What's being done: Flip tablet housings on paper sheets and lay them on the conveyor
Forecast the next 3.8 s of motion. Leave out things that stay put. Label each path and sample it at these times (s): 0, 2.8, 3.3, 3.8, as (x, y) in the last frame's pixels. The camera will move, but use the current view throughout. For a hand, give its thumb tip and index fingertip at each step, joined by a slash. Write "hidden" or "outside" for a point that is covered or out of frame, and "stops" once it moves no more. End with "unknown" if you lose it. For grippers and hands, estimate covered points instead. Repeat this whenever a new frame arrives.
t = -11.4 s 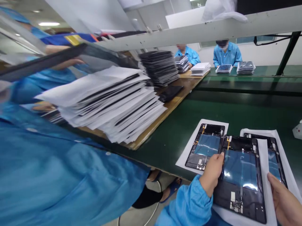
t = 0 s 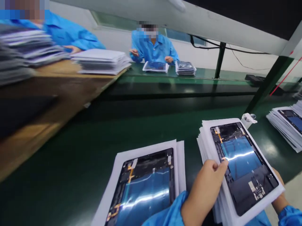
black tablet housing: (242, 163) hidden (154, 199) (149, 193)
white paper sheet: (250, 213) hidden (182, 187) (187, 198)
stack of housings and paper sheets: (236, 176) hidden (243, 168) (243, 168)

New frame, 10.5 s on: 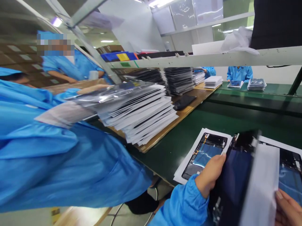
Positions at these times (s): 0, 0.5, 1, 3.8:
black tablet housing: (234, 179) (211, 162) (210, 154) hidden
white paper sheet: hidden (226, 170) (197, 150) hidden
black tablet housing: hidden (277, 185) (281, 192) (208, 155)
left hand: (226, 153)/(228, 163) (199, 145)/(199, 152) (253, 158)/(249, 168) (255, 164)/(254, 173)

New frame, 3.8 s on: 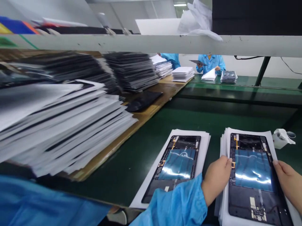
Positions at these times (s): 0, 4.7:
black tablet housing: (255, 176) (172, 163)
right hand: (274, 163)/(273, 165) (252, 173)/(252, 173)

